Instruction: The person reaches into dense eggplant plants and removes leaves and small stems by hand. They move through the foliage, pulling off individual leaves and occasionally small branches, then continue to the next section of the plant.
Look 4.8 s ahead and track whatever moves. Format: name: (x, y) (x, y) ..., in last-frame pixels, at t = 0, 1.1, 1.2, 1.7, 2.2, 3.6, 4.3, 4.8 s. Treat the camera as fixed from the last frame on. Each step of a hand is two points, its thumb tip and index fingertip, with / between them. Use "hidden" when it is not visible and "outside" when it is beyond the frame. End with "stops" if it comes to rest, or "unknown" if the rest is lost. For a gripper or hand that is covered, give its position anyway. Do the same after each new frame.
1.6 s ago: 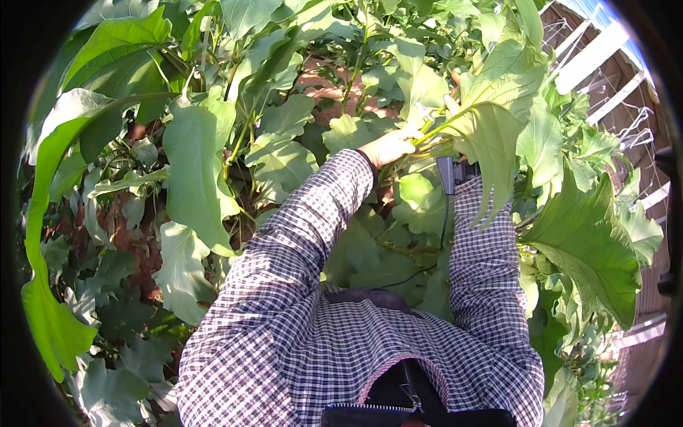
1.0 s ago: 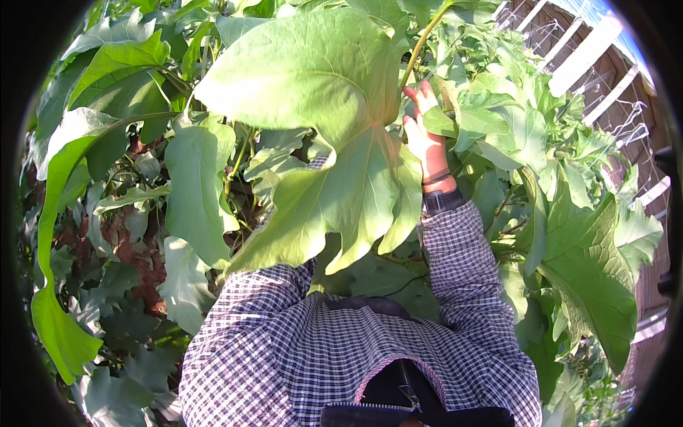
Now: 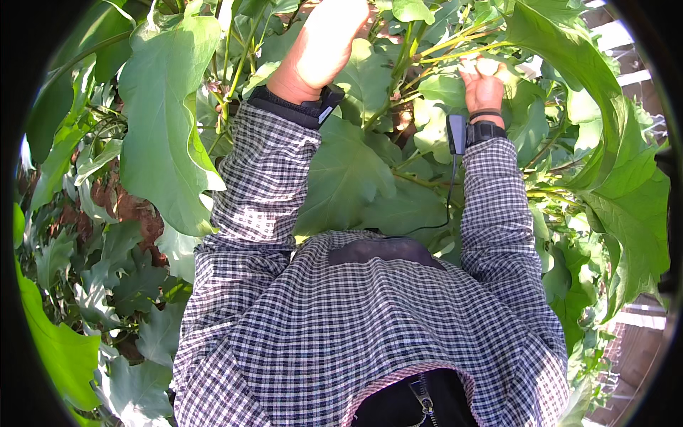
left hand: outside outside outside outside (403, 141)/(414, 136) (332, 152)/(323, 137) (329, 150)/(318, 135) (311, 151)/(304, 132)
right hand: (473, 63)/(483, 56) (464, 56)/(461, 60) (463, 56)/(459, 60) (465, 61)/(463, 59) (464, 54)/(459, 50) (495, 48)/(493, 45) (488, 40)/(489, 35) (477, 25)/(484, 25)

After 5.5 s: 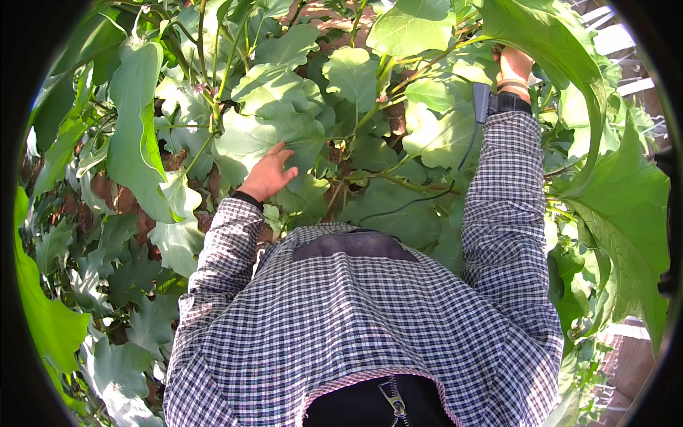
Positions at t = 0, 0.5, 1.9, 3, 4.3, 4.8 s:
long eggplant branch with purple flowers: (555, 205) (555, 205) (555, 205) (555, 205) (555, 205) (568, 196)
left hand: (295, 170)/(290, 152) (292, 170)/(288, 151) (308, 180)/(304, 157) (328, 184)/(337, 151) (356, 163)/(358, 129) (518, 201)/(526, 182)
right hand: (508, 33)/(502, 36) (478, 23)/(483, 20) (426, 75)/(428, 86) (378, 130)/(370, 121) (439, 204)/(433, 202) (529, 218)/(525, 210)

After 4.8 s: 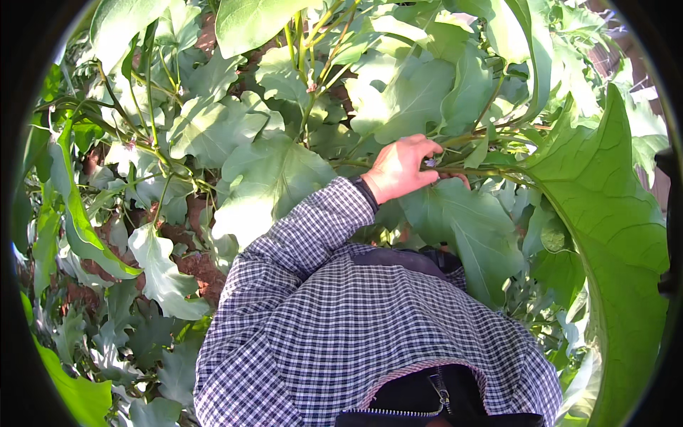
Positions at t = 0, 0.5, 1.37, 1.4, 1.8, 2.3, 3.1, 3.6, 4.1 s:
long eggplant branch with purple flowers: (470, 171) (460, 119) (436, 116) (437, 113) (468, 117) (481, 135) (489, 125) (488, 112) (486, 108)
left hand: (429, 173)/(433, 151) (446, 137)/(440, 130) (431, 133)/(436, 118) (433, 134)/(440, 116) (444, 136)/(448, 131) (455, 146)/(460, 141) (472, 220)/(476, 192) (468, 215)/(471, 187) (471, 185)/(480, 156)
right hand: (453, 180)/(447, 172) (461, 132)/(439, 123) (423, 131)/(418, 121) (427, 132)/(424, 122) (510, 125)/(511, 111) (519, 159)/(523, 134) (545, 122)/(547, 108) (566, 100)/(566, 89) (518, 125)/(516, 108)

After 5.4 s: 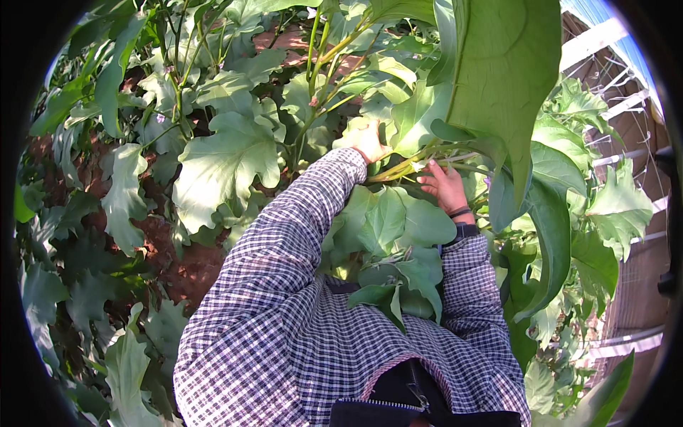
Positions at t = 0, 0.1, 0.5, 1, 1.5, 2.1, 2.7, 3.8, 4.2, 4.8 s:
long eggplant branch with purple flowers: (411, 165) (409, 164) (401, 139) (452, 139) (410, 132) (382, 128) (363, 113) (349, 112) (364, 120) (379, 116)
left hand: (384, 152)/(375, 123) (396, 152)/(390, 123) (404, 124)/(412, 121) (402, 118)/(409, 108) (387, 125)/(399, 121) (374, 109)/(383, 106) (370, 96)/(378, 98) (349, 106)/(356, 106) (323, 102)/(329, 102) (317, 231)/(319, 233)
right hand: (435, 161)/(429, 162) (433, 161)/(429, 162) (431, 141)/(427, 141) (420, 183)/(423, 172) (419, 145)/(418, 145) (404, 106)/(413, 117) (414, 94)/(411, 92) (423, 100)/(413, 94) (456, 154)/(448, 148) (459, 293)/(454, 285)

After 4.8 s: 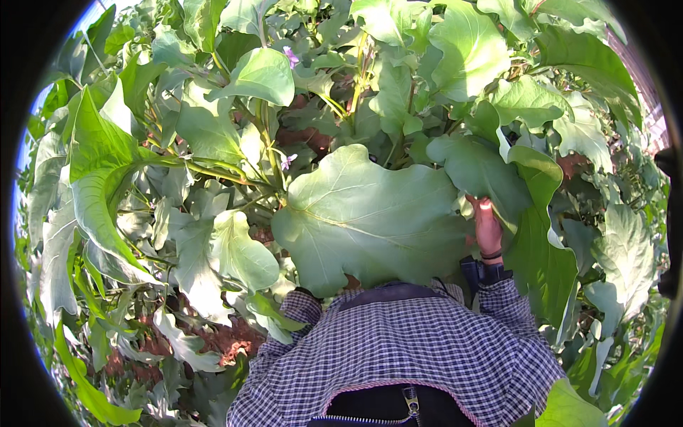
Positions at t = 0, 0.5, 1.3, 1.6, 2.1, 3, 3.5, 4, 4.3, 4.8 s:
small lobed eggplant leaf: hidden hidden (405, 21) (405, 21) (438, 33) (415, 5) (421, 112) (459, 166) (449, 202) hidden
left hand: (313, 247)/(318, 245) (272, 213)/(276, 188) (359, 148)/(368, 140) (393, 109)/(392, 90) (435, 95)/(433, 90) (436, 91)/(434, 89) (447, 101)/(447, 96) (396, 90)/(383, 76) (396, 101)/(398, 96) (421, 116)/(417, 100)
right hand: (472, 199)/(465, 192) (418, 115)/(415, 116) (428, 130)/(424, 128) (412, 172)/(409, 165) (441, 72)/(450, 67) (492, 53)/(506, 51) (460, 77)/(455, 72) (481, 93)/(452, 104) (427, 131)/(423, 141) (421, 140)/(416, 132)

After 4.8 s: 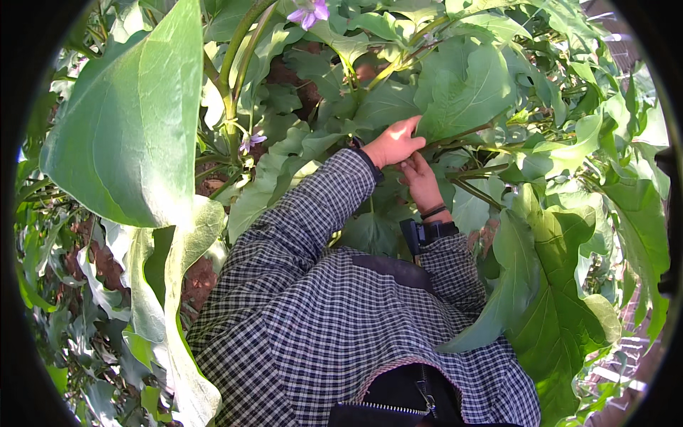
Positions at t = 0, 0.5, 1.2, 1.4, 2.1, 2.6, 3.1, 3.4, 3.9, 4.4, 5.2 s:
upright flowering eggplant stem: (390, 69) (390, 69) (390, 69) (390, 69) (390, 69) (390, 69) (390, 69) (390, 69) (390, 69) (464, 107) (386, 95)
left hand: (418, 141)/(423, 120) (398, 134)/(406, 113) (338, 111)/(347, 110) (324, 122)/(333, 117) (308, 150)/(303, 130) (307, 166)/(297, 150) (311, 160)/(306, 139) (344, 167)/(348, 154) (436, 215)/(454, 197) (486, 217)/(495, 206) (452, 122)/(460, 119)
right hand: (403, 165)/(403, 150) (407, 188)/(403, 177) (408, 189)/(408, 175) (397, 182)/(395, 170) (391, 143)/(396, 129) (364, 152)/(368, 124) (376, 149)/(374, 121) (418, 206)/(413, 196) (452, 190)/(455, 182) (452, 193)/(454, 184) (458, 135)/(452, 133)

